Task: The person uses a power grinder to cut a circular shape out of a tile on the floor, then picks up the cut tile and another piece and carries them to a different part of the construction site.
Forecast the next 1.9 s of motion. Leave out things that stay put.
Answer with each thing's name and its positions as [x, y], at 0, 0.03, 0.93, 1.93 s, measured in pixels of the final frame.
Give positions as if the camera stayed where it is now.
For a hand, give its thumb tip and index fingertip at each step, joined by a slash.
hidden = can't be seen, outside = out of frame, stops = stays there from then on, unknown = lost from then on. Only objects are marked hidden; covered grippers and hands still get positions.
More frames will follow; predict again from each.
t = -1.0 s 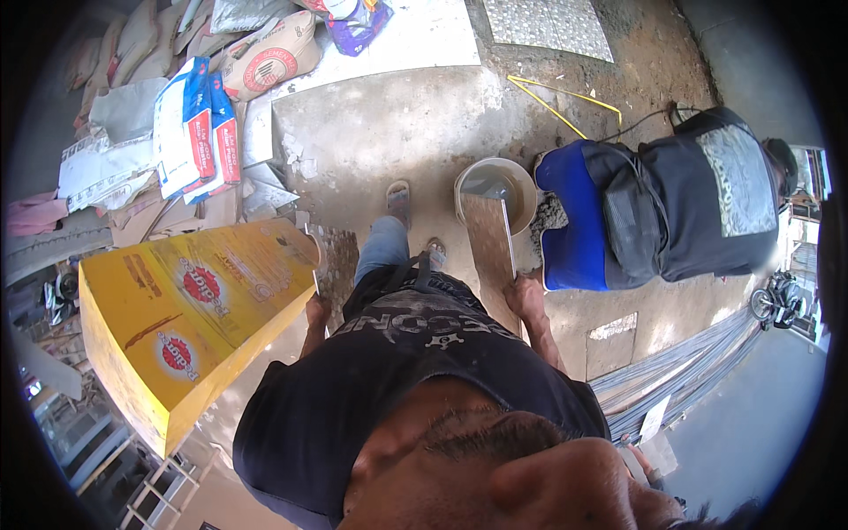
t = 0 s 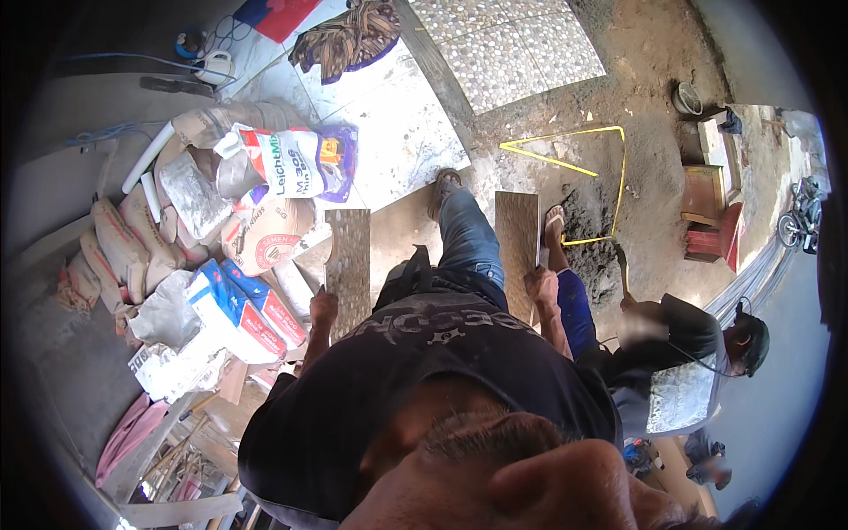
brown patterned tile with circular cutout: [347, 269] [342, 264] [341, 69] outside
brown rectangular patterned tile: [517, 252] [517, 244] [558, 139] outside
left hand: [331, 297]/[325, 290] [329, 291]/[323, 285] [319, 83]/[315, 78] outside
right hand: [528, 274]/[533, 273] [531, 266]/[535, 266] [565, 169]/[564, 176] outside

